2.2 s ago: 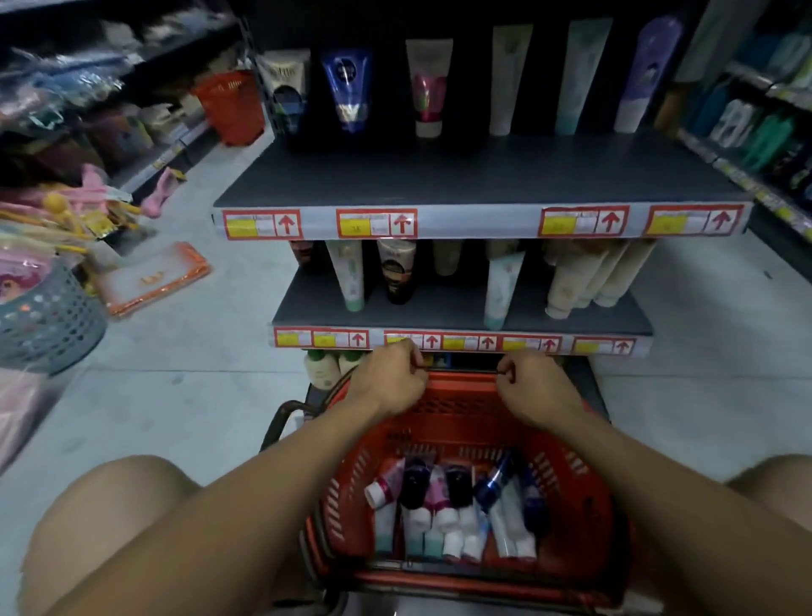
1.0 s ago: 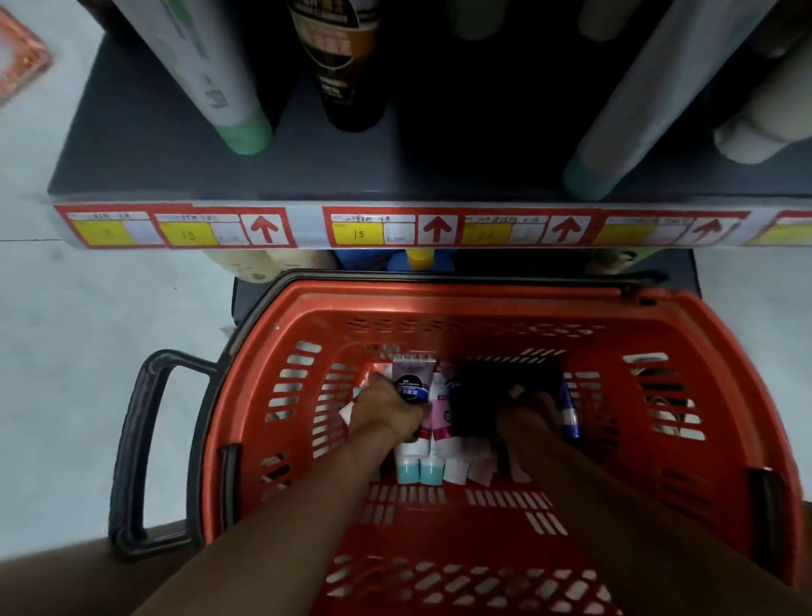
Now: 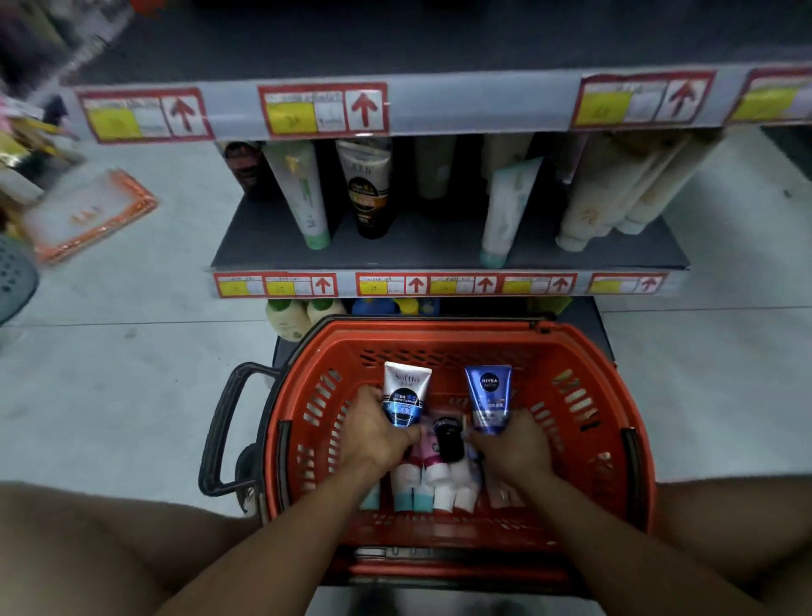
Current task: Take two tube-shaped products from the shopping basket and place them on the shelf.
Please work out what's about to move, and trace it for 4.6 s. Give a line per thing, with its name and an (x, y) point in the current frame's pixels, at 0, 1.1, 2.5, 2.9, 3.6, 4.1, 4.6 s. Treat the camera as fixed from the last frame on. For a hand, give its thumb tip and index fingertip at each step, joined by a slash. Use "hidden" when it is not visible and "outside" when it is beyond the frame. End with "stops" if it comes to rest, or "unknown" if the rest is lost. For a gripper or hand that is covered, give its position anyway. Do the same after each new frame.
silver and black Softto tube: (405, 396) (227, 205) outside outside outside outside outside
blue Nivea tube: (488, 398) (466, 173) outside outside outside outside outside
left hand: (426, 429)/(385, 402) (333, 261)/(228, 200) outside outside outside outside outside
right hand: (459, 435)/(491, 428) (403, 246)/(485, 219) (242, 14)/outside (250, 7)/outside outside/(307, 4) (268, 0)/(310, 11) (272, 3)/(316, 14)

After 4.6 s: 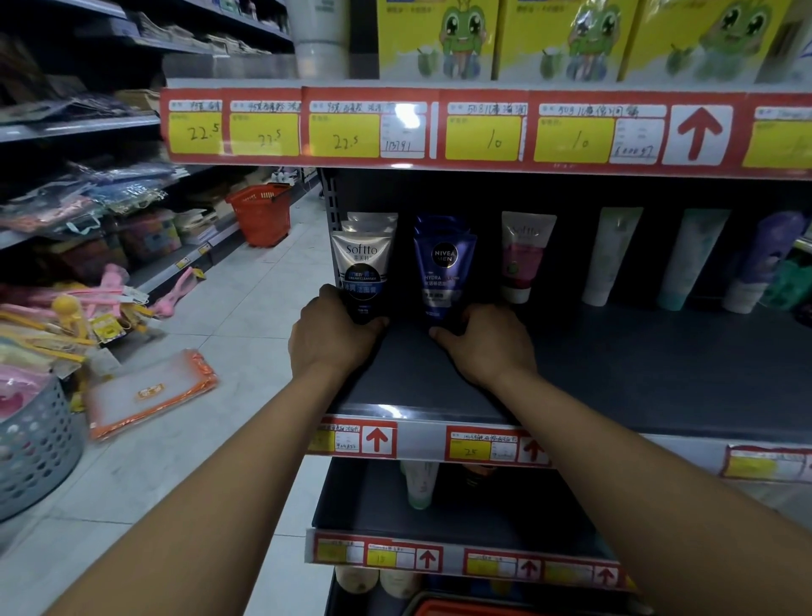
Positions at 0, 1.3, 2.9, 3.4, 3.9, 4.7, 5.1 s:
left hand: (388, 314)/(343, 299) (379, 332)/(344, 319) outside outside outside outside outside
right hand: (430, 327)/(457, 329) (465, 339)/(477, 339) outside unknown

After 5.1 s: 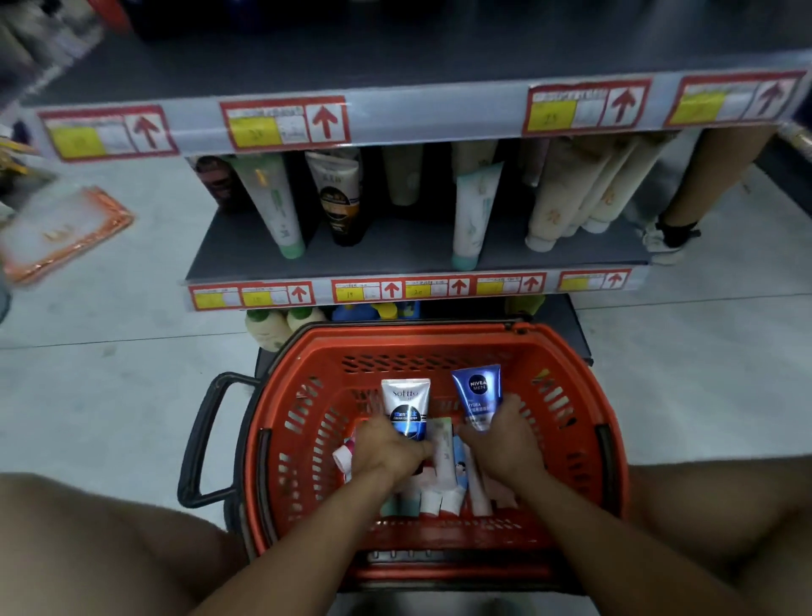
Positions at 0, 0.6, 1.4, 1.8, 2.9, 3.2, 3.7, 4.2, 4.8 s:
silver and black Softto tube: (406, 409) (341, 328) (121, 172) (9, 16) outside outside outside outside outside
blue Nivea tube: (478, 396) (458, 317) (340, 144) outside outside outside stops
left hand: (430, 447)/(401, 432) (392, 378)/(355, 351) (223, 245)/(111, 175) (137, 113)/(17, 38) outside outside outside outside outside
right hand: (458, 430)/(491, 410) (434, 366)/(475, 308) (326, 245)/(394, 161) (235, 116)/(298, 16) (188, 25)/outside (196, 18)/outside (202, 23)/outside stops

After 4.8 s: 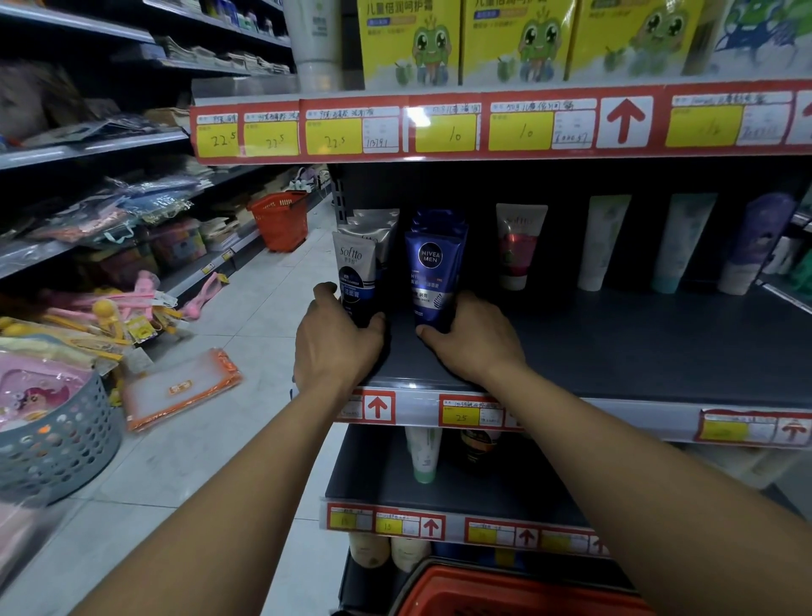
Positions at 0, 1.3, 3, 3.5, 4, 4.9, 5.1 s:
left hand: (378, 310)/(329, 285) (531, 484)/(509, 442) outside outside outside outside outside
right hand: (418, 324)/(447, 302) (669, 518)/(675, 478) unknown

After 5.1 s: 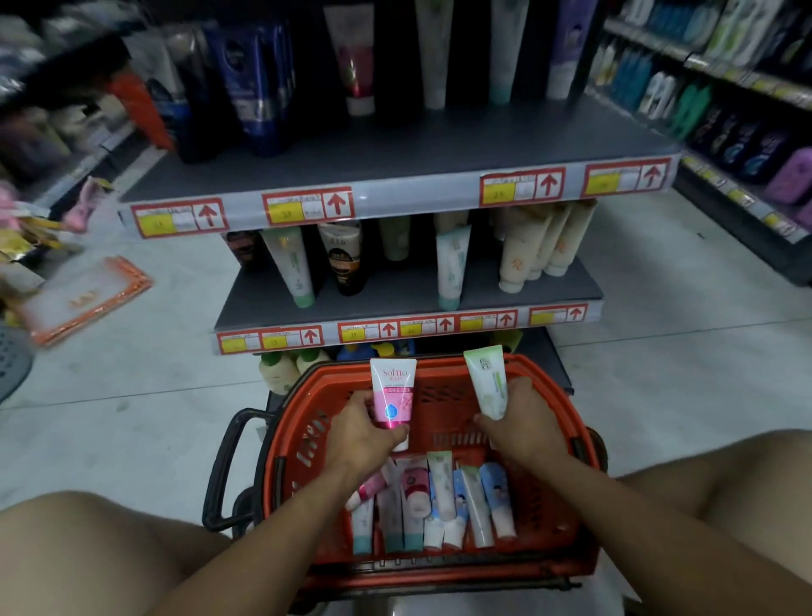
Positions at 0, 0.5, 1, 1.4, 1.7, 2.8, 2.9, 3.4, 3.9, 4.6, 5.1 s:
pink and white tube with blue dot: (393, 395) (397, 298) (386, 174) (366, 50) (351, 23) (352, 53) (352, 52) (352, 49) (353, 51) (353, 54) (353, 61)
white and green tube: (487, 381) (527, 287) (533, 174) (503, 69) (486, 26) (455, 47) (451, 47) (438, 39) (439, 40) stops
left hand: (406, 431)/(384, 403) (417, 337)/(382, 301) (410, 242)/(366, 191) (391, 145)/(349, 97) (376, 116)/(342, 78) (380, 120)/(343, 106) (382, 118)/(347, 103) (379, 102)/(344, 92) (376, 101)/(340, 96) (377, 109)/(329, 98) (384, 139)/(342, 117)
right hand: (471, 418)/(505, 397) (496, 328)/(539, 304) (484, 236)/(539, 202) (466, 151)/(517, 120) (449, 107)/(498, 78) (439, 129)/(466, 128) (435, 124)/(459, 120) (412, 95)/(451, 104) (422, 99)/(448, 110) (424, 101)/(448, 115) (423, 127)/(461, 114)

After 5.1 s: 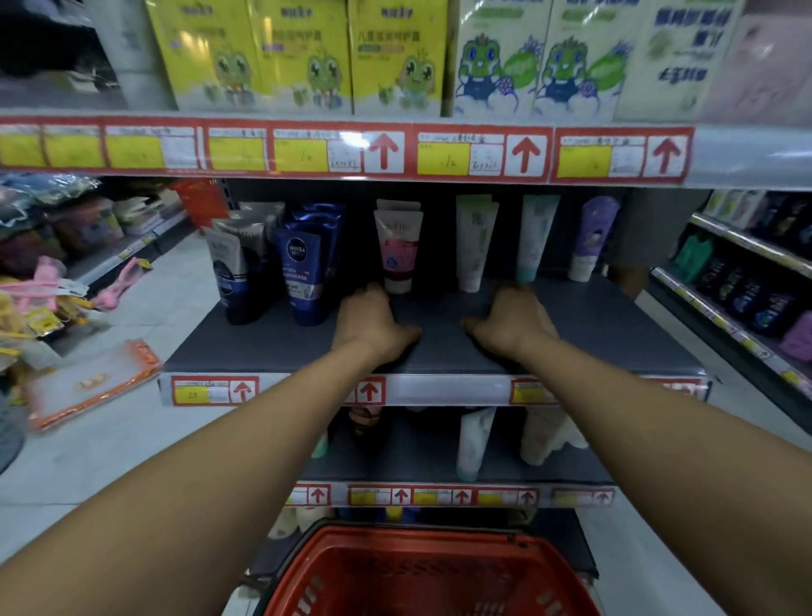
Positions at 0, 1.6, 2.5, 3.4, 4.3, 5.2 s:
pink and white tube with green dot: hidden outside outside outside outside (410, 601)
white and green tube: hidden outside outside outside outside (511, 537)
left hand: (420, 326)/(383, 297) (373, 550)/(371, 565) outside outside outside (437, 615)/(385, 563)
right hand: (458, 319)/(492, 303) (480, 558)/(490, 559) outside outside outside outside/(526, 571)

